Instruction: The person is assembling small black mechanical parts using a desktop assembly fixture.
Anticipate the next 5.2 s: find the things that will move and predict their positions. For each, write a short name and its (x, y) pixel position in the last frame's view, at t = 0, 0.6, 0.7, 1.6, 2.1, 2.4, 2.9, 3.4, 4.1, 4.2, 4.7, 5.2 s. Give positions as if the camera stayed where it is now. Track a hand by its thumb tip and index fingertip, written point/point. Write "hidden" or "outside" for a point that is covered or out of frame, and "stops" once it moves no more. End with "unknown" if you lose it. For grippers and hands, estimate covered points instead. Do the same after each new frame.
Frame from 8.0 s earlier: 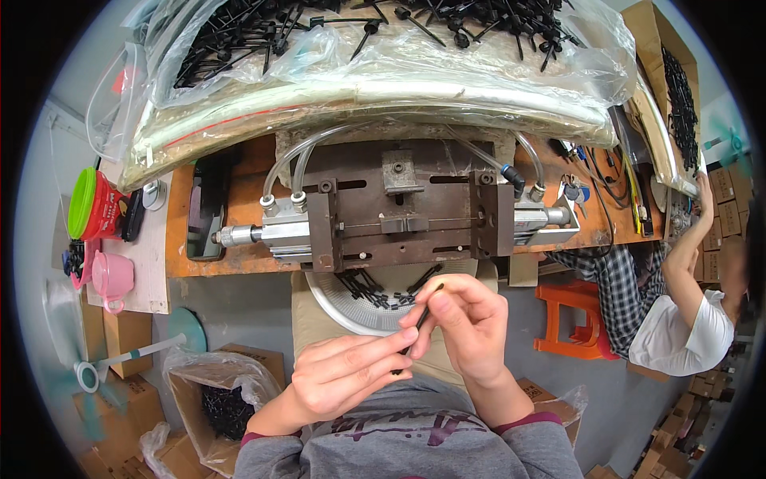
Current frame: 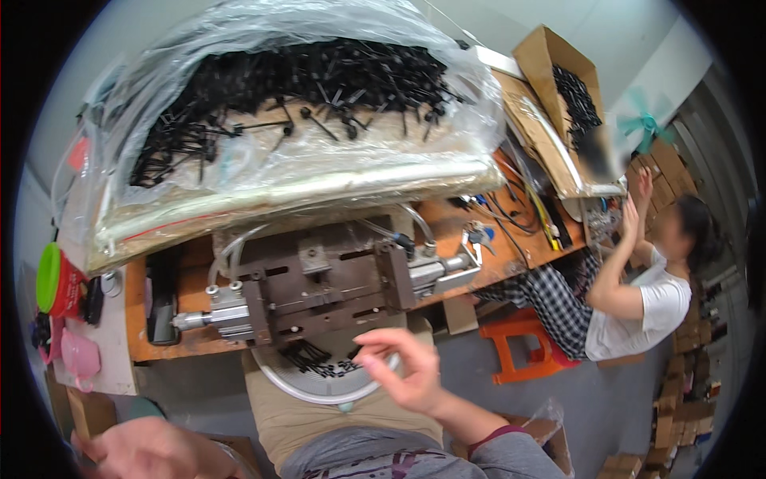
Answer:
bunch of black plastic stems: hidden hidden hidden (326, 140) (325, 152) (327, 151) (398, 82) (360, 298) (414, 319) (412, 322) (393, 339) (393, 329)
black plastic stem with cap: hidden hidden hidden hidden hidden hidden hidden (335, 330) (326, 289) (326, 289) (326, 306) hidden
black plastic stem with cap: hidden hidden hidden hidden hidden hidden hidden hidden hidden hidden (383, 340) (327, 296)
right hand: (364, 360)/(360, 337) (368, 105)/(349, 89) (352, 113)/(335, 100) (345, 140)/(331, 128) (344, 150)/(327, 137) (347, 148)/(332, 137) (376, 84)/(379, 82) (344, 303)/(340, 300) (401, 331)/(414, 302) (398, 335)/(416, 309) (391, 355)/(376, 340) (390, 343)/(379, 329)

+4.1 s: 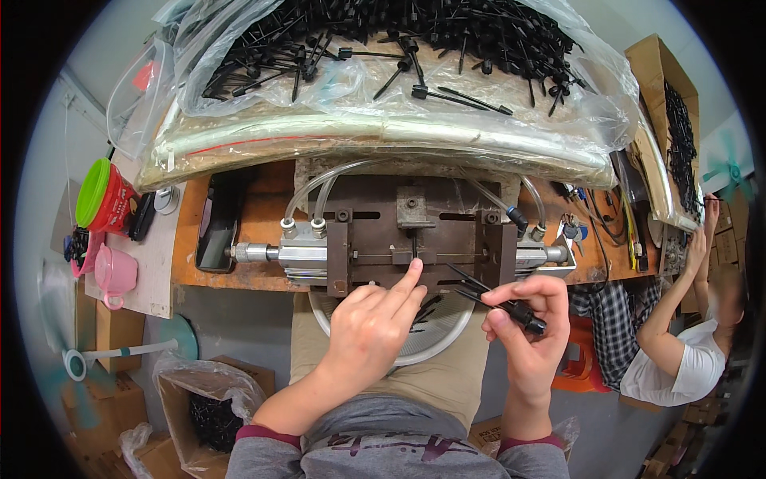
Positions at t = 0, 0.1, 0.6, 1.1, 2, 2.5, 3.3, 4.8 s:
bunch of black plastic stems: (509, 307) (506, 309) (476, 321) (479, 310) (445, 297) (448, 297) (452, 296) hidden
black plastic stem with cap: (415, 248) (415, 248) (413, 268) hidden hidden hidden hidden hidden
black plastic stem with cap: hidden hidden (465, 320) (414, 256) hidden hidden hidden hidden
left hand: (408, 311)/(415, 292) (408, 311)/(414, 294) (441, 349)/(442, 318) (415, 324)/(416, 303) (426, 365)/(429, 338) (400, 322)/(402, 308) (411, 312)/(414, 294) (413, 386)/(414, 376)
right hand: (491, 316)/(514, 287) (487, 320)/(514, 296) (465, 336)/(461, 319) (469, 323)/(468, 307) (434, 339)/(441, 323) (448, 329)/(463, 303) (439, 332)/(449, 318) (474, 111)/(469, 85)

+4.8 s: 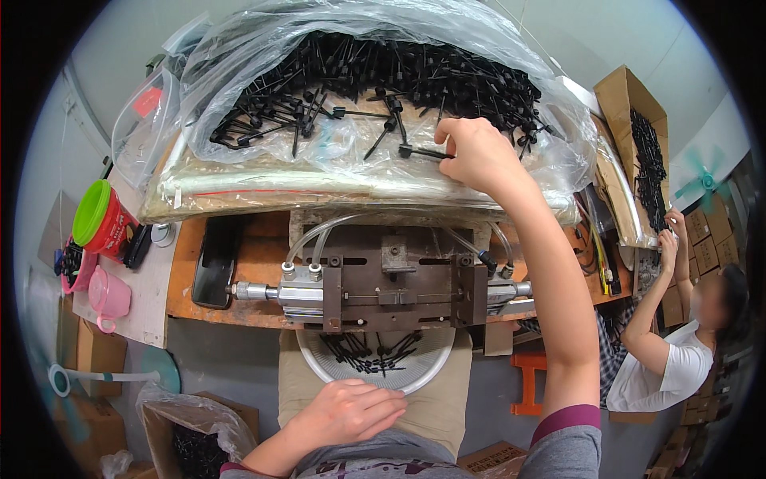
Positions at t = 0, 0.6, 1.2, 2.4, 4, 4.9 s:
black plastic stem with cap: (429, 153) (418, 338) (399, 291) hidden hidden hidden
black plastic stem with cap: hidden (437, 302) (497, 325) (399, 287) hidden hidden
bunch of black plastic stems: hidden hidden hidden hidden (476, 117) (460, 321)
left hand: (400, 412)/(401, 404) (405, 382)/(407, 362) (399, 348)/(398, 334) (389, 407)/(394, 381) (398, 402)/(397, 379) (359, 365)/(364, 334)
right hand: (449, 165)/(445, 141) (421, 327)/(406, 318) (558, 338)/(477, 290) (396, 343)/(400, 334) (488, 122)/(484, 106) (485, 304)/(464, 294)

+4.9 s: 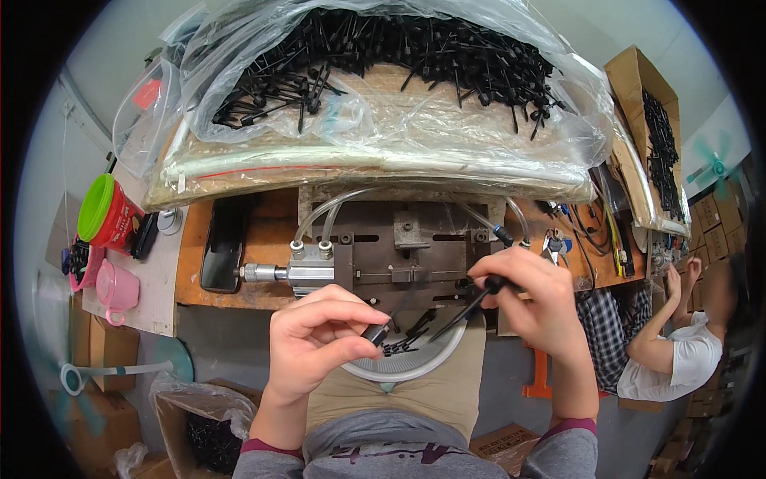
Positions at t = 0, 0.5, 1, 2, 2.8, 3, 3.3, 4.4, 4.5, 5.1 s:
bunch of black plastic stems: (476, 299) (483, 312) (480, 322) (466, 332) (465, 333) (472, 331) (476, 332) hidden hidden hidden
black plastic stem with cap: (385, 323) (412, 269) (412, 276) hidden hidden hidden hidden hidden hidden hidden
black plastic stem with cap: hidden hidden hidden (411, 272) (411, 294) hidden hidden hidden hidden hidden
black plastic stem with cap: hidden hidden hidden hidden (440, 356) (408, 288) (411, 268) hidden hidden hidden
black plastic stem with cap: hidden hidden hidden hidden hidden hidden hidden (480, 318) (479, 324) (470, 333)
left hand: (372, 347)/(376, 314) (414, 330)/(410, 315) (426, 343)/(424, 326) (411, 333)/(412, 317) (427, 389)/(439, 362) (412, 354)/(417, 330) (414, 328)/(415, 308) (413, 339)/(417, 316) (413, 335)/(414, 312) (428, 356)/(430, 332)
right hand: (502, 282)/(480, 271) (493, 300)/(487, 290) (488, 319)/(482, 302) (477, 335)/(476, 312) (471, 320)/(463, 311) (485, 324)/(478, 313) (499, 332)/(495, 317) (484, 319)/(474, 298) (482, 324)/(476, 303) (468, 331)/(468, 326)

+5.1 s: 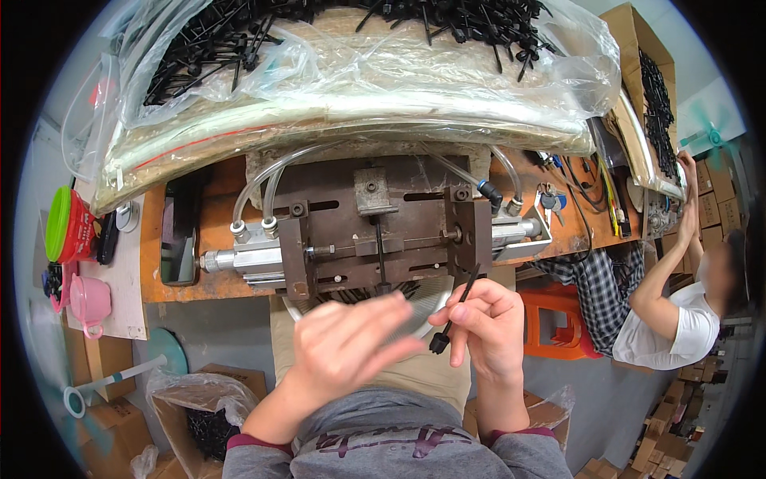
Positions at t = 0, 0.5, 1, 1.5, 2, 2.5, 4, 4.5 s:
black plastic stem with cap: (455, 311) (432, 327) (423, 352) (434, 340) (430, 343) (426, 345) (383, 231) (386, 258)
left hand: (408, 339)/(407, 313) (413, 382)/(425, 361) (404, 398)/(412, 377) (405, 395)/(413, 375) (403, 394)/(410, 374) (401, 395)/(410, 374) (388, 300)/(387, 282) (396, 329)/(390, 315)
right hand: (453, 309)/(452, 303) (450, 281)/(432, 289) (472, 281)/(457, 289) (460, 294)/(443, 297) (451, 305)/(438, 303) (448, 307)/(434, 308) (431, 313)/(425, 301) (255, 48)/(271, 23)

